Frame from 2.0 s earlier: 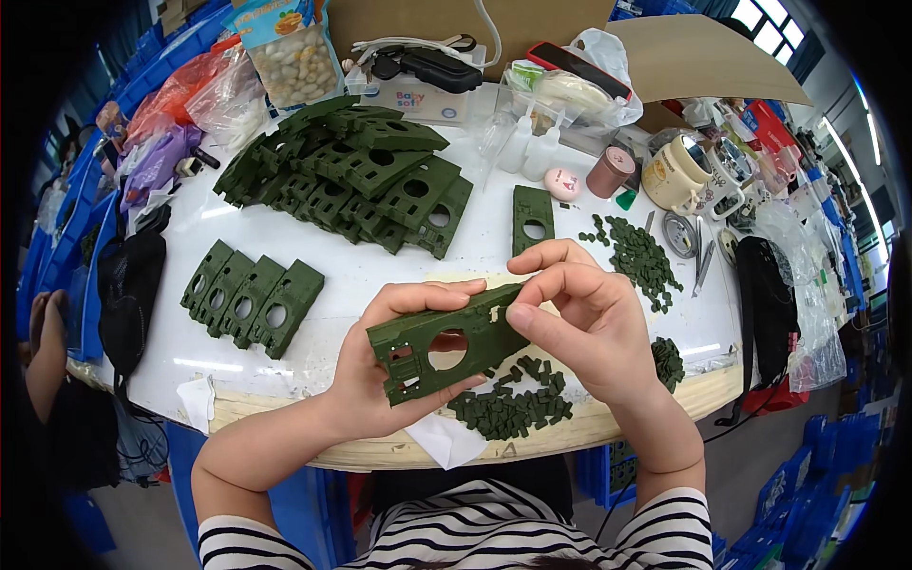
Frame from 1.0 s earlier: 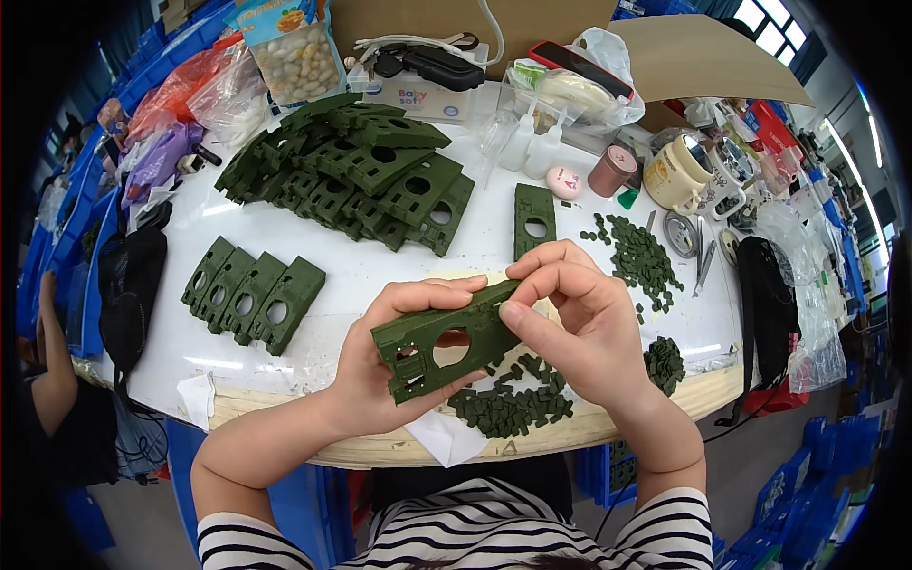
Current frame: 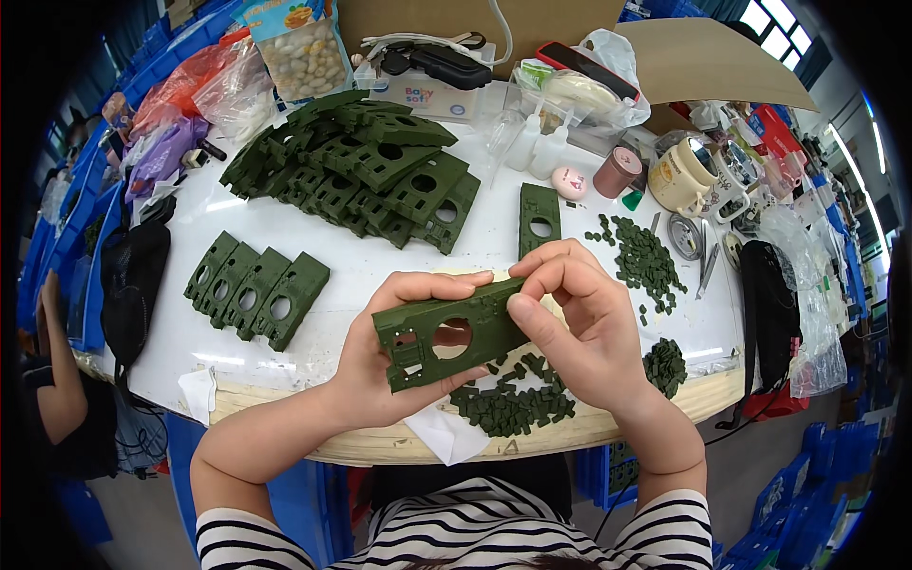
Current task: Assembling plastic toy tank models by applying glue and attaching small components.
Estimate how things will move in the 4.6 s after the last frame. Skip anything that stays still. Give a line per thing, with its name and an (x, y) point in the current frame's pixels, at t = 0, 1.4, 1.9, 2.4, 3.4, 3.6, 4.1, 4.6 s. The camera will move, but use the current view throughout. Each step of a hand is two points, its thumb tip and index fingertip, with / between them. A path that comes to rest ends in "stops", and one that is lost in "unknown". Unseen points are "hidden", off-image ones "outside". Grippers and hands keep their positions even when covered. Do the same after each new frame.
green toy tank hull: (457, 335) (402, 236) (410, 239) (421, 257) (467, 315) (469, 318) (479, 334) (489, 344)
small round green hatch piece: (503, 301) (435, 203) (448, 211) hidden hidden hidden hidden hidden
small green rectangular piece: hidden hidden hidden (495, 374) (543, 248) (540, 250) (550, 261) (502, 317)
left hand: (478, 371)/(465, 288) (428, 275)/(399, 189) (434, 287)/(409, 194) (425, 291)/(419, 204) (449, 331)/(471, 248) (451, 335)/(472, 248) (465, 360)/(484, 261) (481, 384)/(490, 271)
right hand: (517, 309)/(527, 304) (509, 381)/(500, 373) (498, 381)/(492, 374) (537, 386)/(512, 364) (559, 251)/(542, 240) (558, 252)/(539, 243) (560, 268)/(551, 256) (514, 332)/(520, 317)

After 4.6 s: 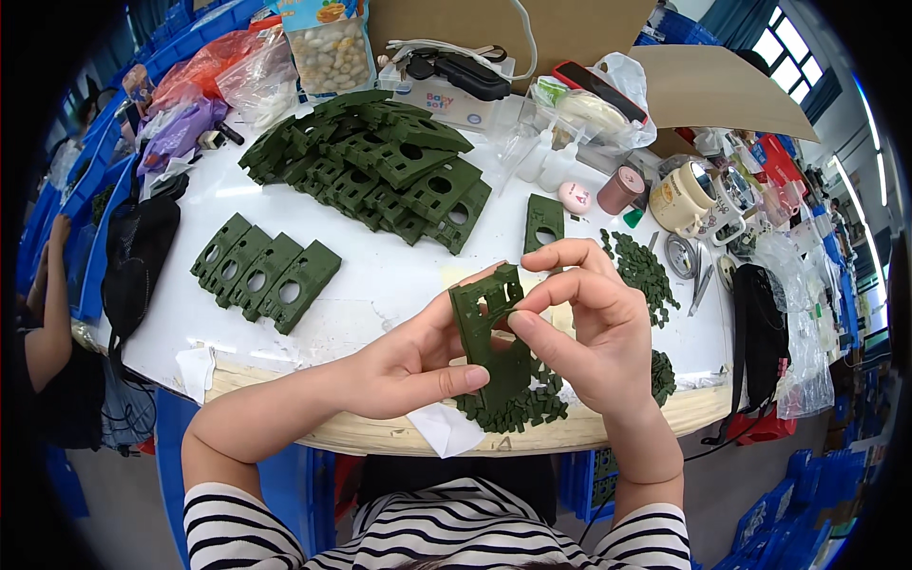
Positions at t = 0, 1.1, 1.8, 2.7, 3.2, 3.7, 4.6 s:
green toy tank hull: (493, 339) (485, 341) (488, 351) (499, 370) (463, 389) (427, 303) (448, 280)
small green rectangular piece: (509, 312) (492, 317) (491, 317) (497, 318) (503, 329) (494, 300) (503, 319)
left hand: (484, 376)/(498, 272) (486, 379)/(500, 273) (485, 386)/(503, 284) (482, 392)/(517, 322) (430, 359)/(495, 378) (460, 365)/(477, 254) (455, 314)/(485, 249)
right hand: (519, 327)/(525, 313) (506, 328)/(509, 321) (505, 331)/(517, 326) (511, 326)/(536, 293) (526, 402)/(511, 303) (495, 375)/(536, 290) (638, 359)/(644, 353)

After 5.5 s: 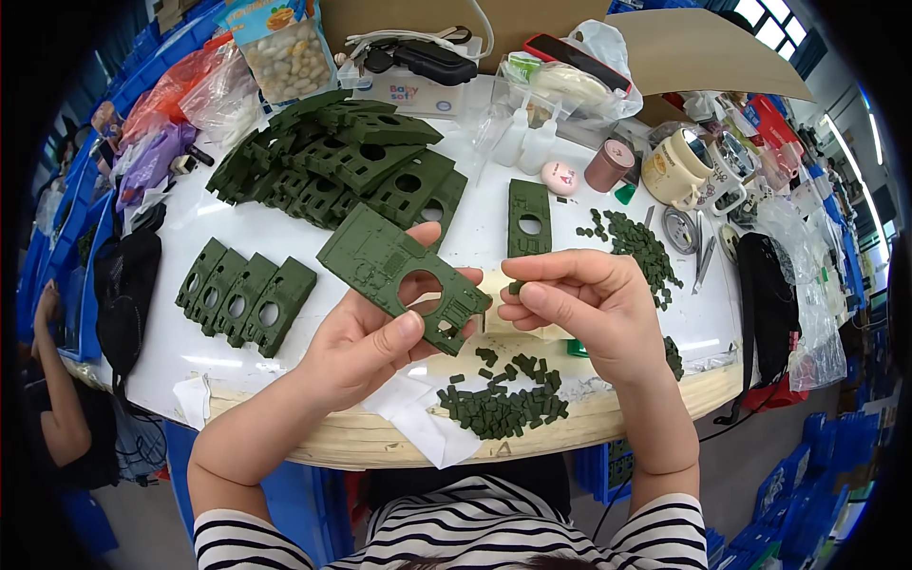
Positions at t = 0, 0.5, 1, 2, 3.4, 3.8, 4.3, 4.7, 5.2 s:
green toy tank hull: (402, 275) (395, 280) (406, 292) (404, 293) (381, 283) (382, 284) (381, 284) (394, 282) (406, 291)
small green rectangular piece: (469, 301) (467, 298) (476, 309) (477, 309) (467, 295) (465, 295) (468, 296) (476, 302) (478, 321)
small green cover piece: (516, 288) (513, 295) (473, 341) (469, 340) (451, 325) (450, 326) (451, 326) (452, 329) (449, 343)
left hand: (418, 306)/(429, 229) (426, 316)/(426, 224) (441, 335)/(437, 237) (448, 340)/(441, 232) (435, 327)/(424, 229) (432, 324)/(423, 229) (426, 322)/(424, 226) (423, 302)/(432, 227) (424, 302)/(451, 241)
right hand: (532, 291)/(508, 269) (522, 304)/(517, 295) (490, 350)/(497, 340) (484, 349)/(497, 338) (473, 348)/(470, 324) (472, 349)/(467, 325) (471, 350)/(468, 326) (470, 357)/(469, 325) (487, 353)/(503, 310)

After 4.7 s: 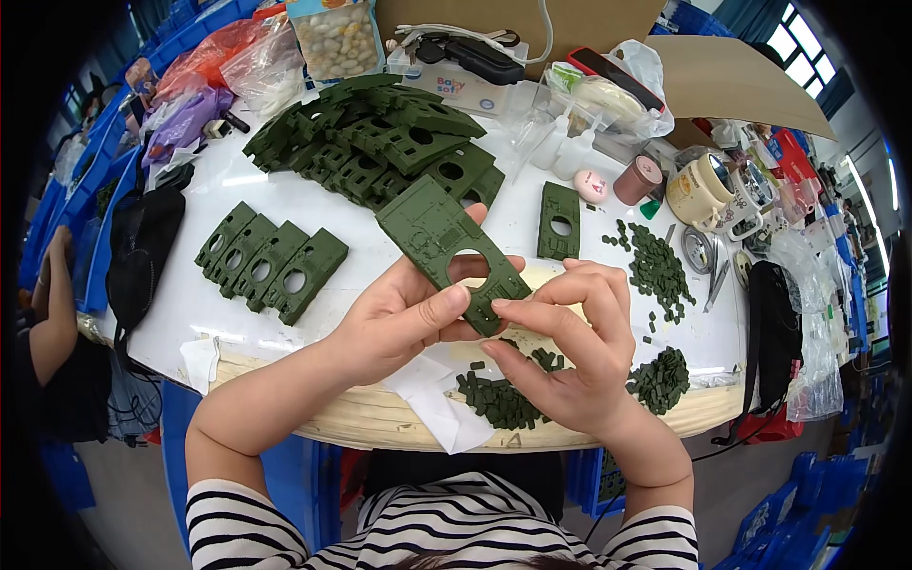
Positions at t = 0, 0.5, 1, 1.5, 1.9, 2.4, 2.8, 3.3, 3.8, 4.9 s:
green toy tank hull: (452, 252) (460, 264) (369, 326) (396, 298) (407, 295) (420, 315) (420, 315) (420, 315) hidden hidden
green toy tank hull: (306, 274) (306, 274) (306, 274) (306, 274) (306, 274) (314, 275) (320, 272) (510, 222) (491, 246) (515, 281)
small round green hatch piece: hidden hidden hidden hidden hidden hidden hidden hidden (635, 236) (581, 268)
left hand: (466, 281)/(476, 215) (469, 280)/(493, 230) (366, 319)/(378, 299) (395, 293)/(390, 266) (388, 285)/(382, 263) (319, 296)/(297, 283) (306, 297)/(288, 287) (479, 259)/(480, 180) (474, 290)/(462, 205) (494, 314)/(494, 249)
right hand: (501, 342)/(508, 308) (520, 338)/(543, 296) (548, 314)/(564, 291) (542, 308)/(555, 290) (545, 308)/(560, 289) (559, 299)/(575, 280) (679, 208)/(686, 203) (630, 246)/(637, 244) (641, 243)/(649, 239) (592, 274)/(580, 249)

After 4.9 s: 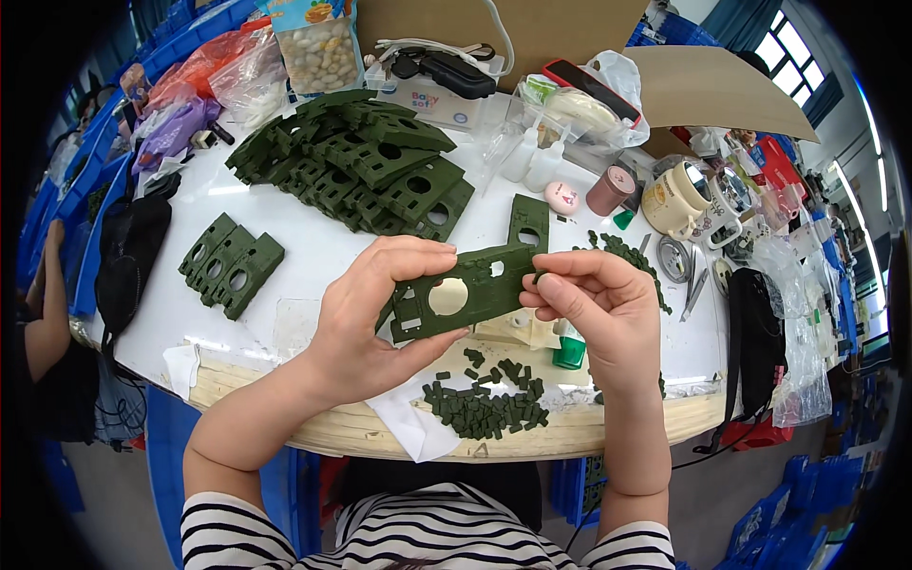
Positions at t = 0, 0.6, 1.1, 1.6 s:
green toy tank hull: (465, 291) (468, 302) (470, 307) (472, 308)
small round green hatch piece: (539, 278) (534, 291) (527, 293) (521, 298)
left hand: (454, 325)/(448, 261) (460, 335)/(457, 274) (461, 341)/(460, 278) (464, 340)/(466, 284)
right hand: (549, 284)/(539, 259) (541, 297)/(546, 282) (535, 299)/(538, 284) (529, 310)/(535, 295)

